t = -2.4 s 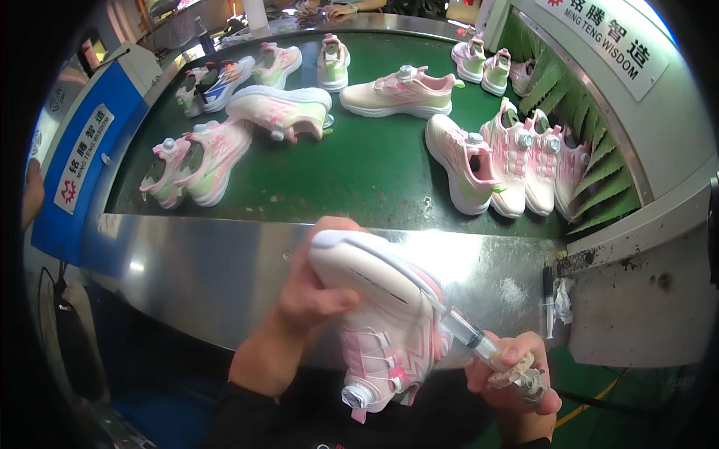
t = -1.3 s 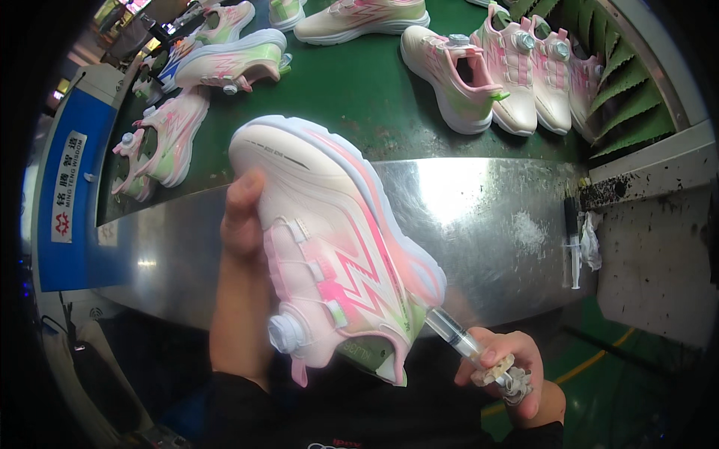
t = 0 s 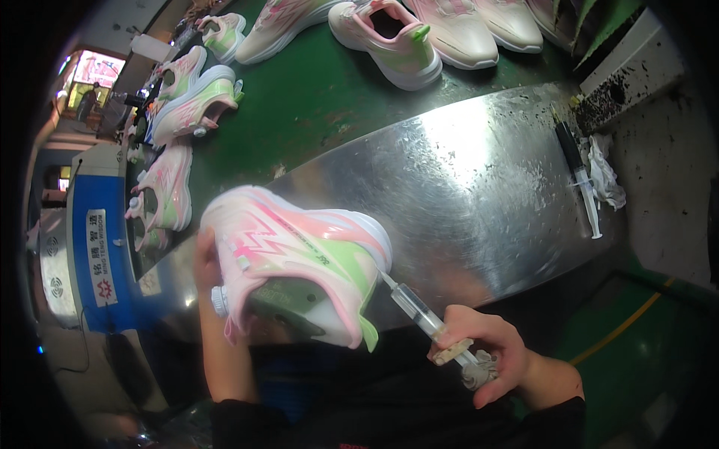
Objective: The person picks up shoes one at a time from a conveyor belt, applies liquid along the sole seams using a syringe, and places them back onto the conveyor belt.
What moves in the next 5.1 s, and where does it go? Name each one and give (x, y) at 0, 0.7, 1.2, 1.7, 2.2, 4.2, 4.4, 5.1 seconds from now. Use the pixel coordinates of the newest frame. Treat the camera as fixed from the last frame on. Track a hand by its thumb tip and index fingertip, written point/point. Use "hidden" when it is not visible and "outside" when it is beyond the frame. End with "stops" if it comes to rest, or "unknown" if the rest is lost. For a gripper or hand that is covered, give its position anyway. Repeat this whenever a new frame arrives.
clear syringe with wrapped plunger: (431, 324) (397, 326) (391, 345) (413, 406) (498, 441) (482, 395) (478, 391) (508, 328)
pink and white sneaker: (298, 264) (294, 284) (310, 302) (313, 308) (339, 307) (357, 289) (352, 284) (328, 194)
left hand: (207, 226)/(245, 212) (243, 326)/(244, 295) (285, 379)/(299, 330) (336, 393)/(357, 335) (402, 372)/(436, 338) (427, 341)/(476, 317) (422, 334)/(470, 312) (313, 281)/(339, 228)
right hand: (473, 407)/(438, 342) (412, 404)/(394, 342) (405, 425)/(388, 364) outside/(411, 419) outside (457, 427)/(458, 422) (455, 427)/(455, 422) (474, 380)/(497, 344)

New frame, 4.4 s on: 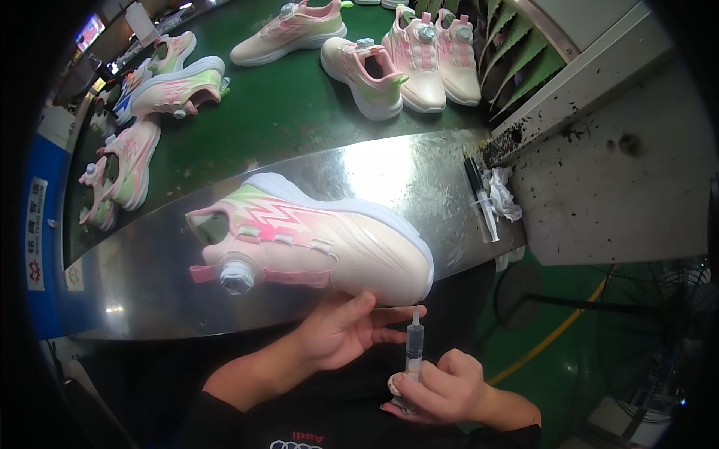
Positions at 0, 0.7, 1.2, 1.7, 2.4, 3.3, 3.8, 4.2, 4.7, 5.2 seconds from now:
clear syringe with wrapped plunger: (413, 357) (431, 302) (432, 284) (457, 228) (457, 238) (389, 273) (357, 294) (344, 296) (343, 295) (340, 290)
pink and white sneaker: (317, 245) (302, 186) (338, 80) stops
left hand: (366, 292)/(401, 281) (275, 251)/(293, 218) (309, 196)/(320, 214) (340, 226)/(336, 236) (339, 230)/(326, 246) (343, 255)/(352, 240) (326, 256)/(340, 244) (326, 259)/(329, 256) (325, 254)/(324, 255) (316, 242)/(316, 246)
right hand: (398, 398)/(400, 383) (407, 353)/(423, 313) (430, 345)/(427, 295) (455, 251)/(453, 243) (461, 265)/(462, 258) (386, 308)/(377, 296) (388, 321)/(373, 325) (362, 335)/(352, 330) (350, 332)/(343, 325) (352, 329)/(343, 324)

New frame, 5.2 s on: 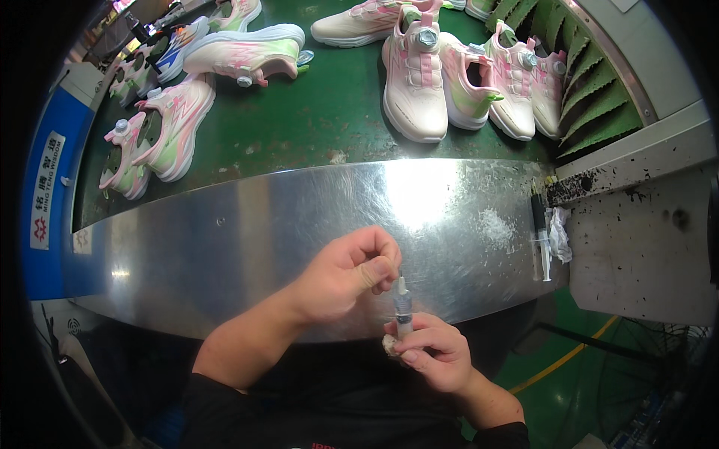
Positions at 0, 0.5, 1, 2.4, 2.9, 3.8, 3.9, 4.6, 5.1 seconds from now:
clear syringe with wrapped plunger: (403, 317) (431, 300) (488, 282) (375, 253) (371, 265) (361, 267) (361, 265) (370, 264) (404, 246)
left hand: (391, 264)/(387, 267) (406, 280)/(418, 273) (414, 304)/(410, 303) (379, 249)/(379, 229) (399, 286)/(383, 227) (392, 311)/(361, 216) (394, 322)/(361, 215) (398, 315)/(364, 212) (390, 213)/(419, 220)
right hand: (403, 355)/(396, 348) (431, 336)/(421, 326) (495, 310)/(484, 293) (366, 330)/(385, 310) (357, 321)/(372, 317) (349, 329)/(365, 321) (352, 329)/(365, 321) (363, 324)/(380, 319) (438, 304)/(450, 292)

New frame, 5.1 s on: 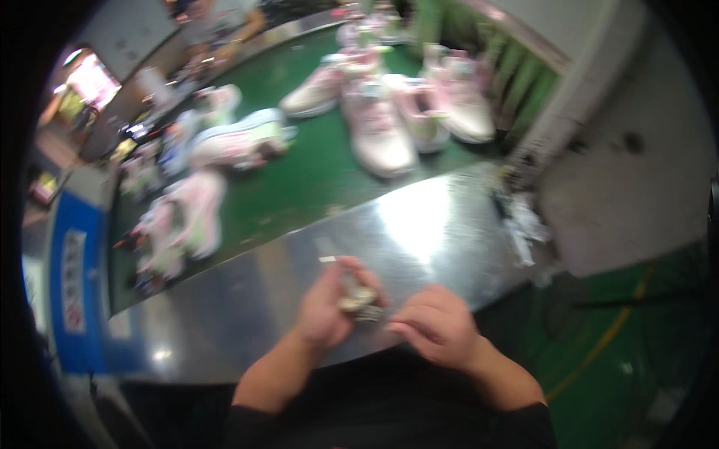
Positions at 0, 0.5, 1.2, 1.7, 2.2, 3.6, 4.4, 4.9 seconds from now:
clear syringe with wrapped plunger: (352, 290) (374, 289) (409, 268) (404, 266) (400, 268) (404, 275) (394, 273) (433, 279)
pink and white sneaker: (199, 211) (199, 211) (199, 211) (203, 212) (280, 274) (292, 276) (283, 277) (265, 289)
left hand: (331, 266)/(358, 264) (366, 269)/(390, 279) (184, 264)/(195, 257) (174, 242)/(182, 250) (277, 340)/(290, 352) (212, 233)/(219, 267) (242, 220)/(245, 225) (201, 255)/(224, 219)
right hand: (391, 331)/(396, 318) (377, 343)/(365, 304) (396, 320)/(403, 276) (390, 322)/(397, 279) (388, 326)/(394, 282) (390, 325)/(398, 282) (379, 326)/(387, 283) (410, 334)/(424, 284)

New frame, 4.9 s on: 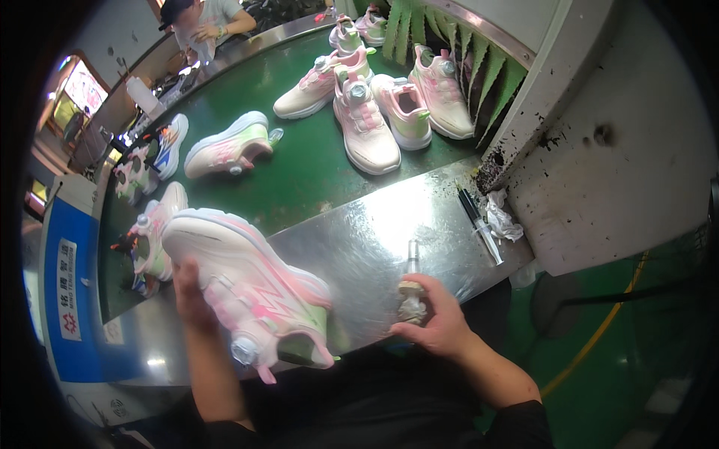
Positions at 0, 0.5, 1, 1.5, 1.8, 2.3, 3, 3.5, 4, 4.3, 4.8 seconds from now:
clear syringe with wrapped plunger: (412, 275) (451, 300) (341, 315) (289, 353) (273, 351) (276, 348) (320, 322) (344, 333) (364, 352) (372, 352) (374, 352)
pink and white sneaker: (249, 286) (286, 284) (293, 308) (321, 322) (322, 325) (313, 318) (283, 310) (267, 302) stops
left hand: (189, 255)/(211, 220) (219, 240)/(255, 221) (230, 308)/(226, 253) (259, 349)/(234, 281) (260, 353)/(232, 288) (253, 347)/(229, 280) (222, 310)/(219, 253) (204, 280)/(226, 247) (196, 258)/(229, 237) (197, 250)/(229, 231) (200, 248)/(228, 228)
right hand: (391, 330)/(404, 280) (447, 348)/(449, 287) (428, 424)/(366, 311) outside/(285, 355) outside/(276, 350) outside/(283, 352) (412, 409)/(338, 329) (411, 395)/(355, 335) (426, 410)/(373, 358) (432, 411)/(382, 363) (428, 407)/(381, 360)

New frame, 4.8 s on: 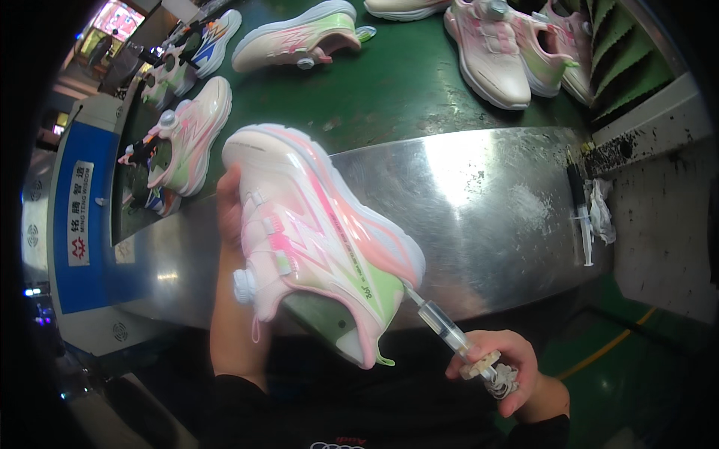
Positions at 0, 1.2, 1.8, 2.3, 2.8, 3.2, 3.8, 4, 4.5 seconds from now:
clear syringe with wrapped plunger: (456, 339) (414, 335) (425, 396) (505, 437) (524, 425) (502, 413) (491, 401) stops
pink and white sneaker: (318, 241) (313, 290) (326, 295) (370, 289) (391, 287) (402, 277) (394, 271) (393, 270) hidden
left hand: (232, 160)/(278, 135) (270, 365)/(283, 316) (325, 391)/(356, 335) (408, 375)/(439, 334) (438, 352)/(468, 322) (451, 340)/(491, 320) stops
right hand: (500, 418)/(463, 352) (423, 416)/(414, 352) outside/(422, 415) outside outside outside/(483, 441) (461, 433)/(467, 427) stops

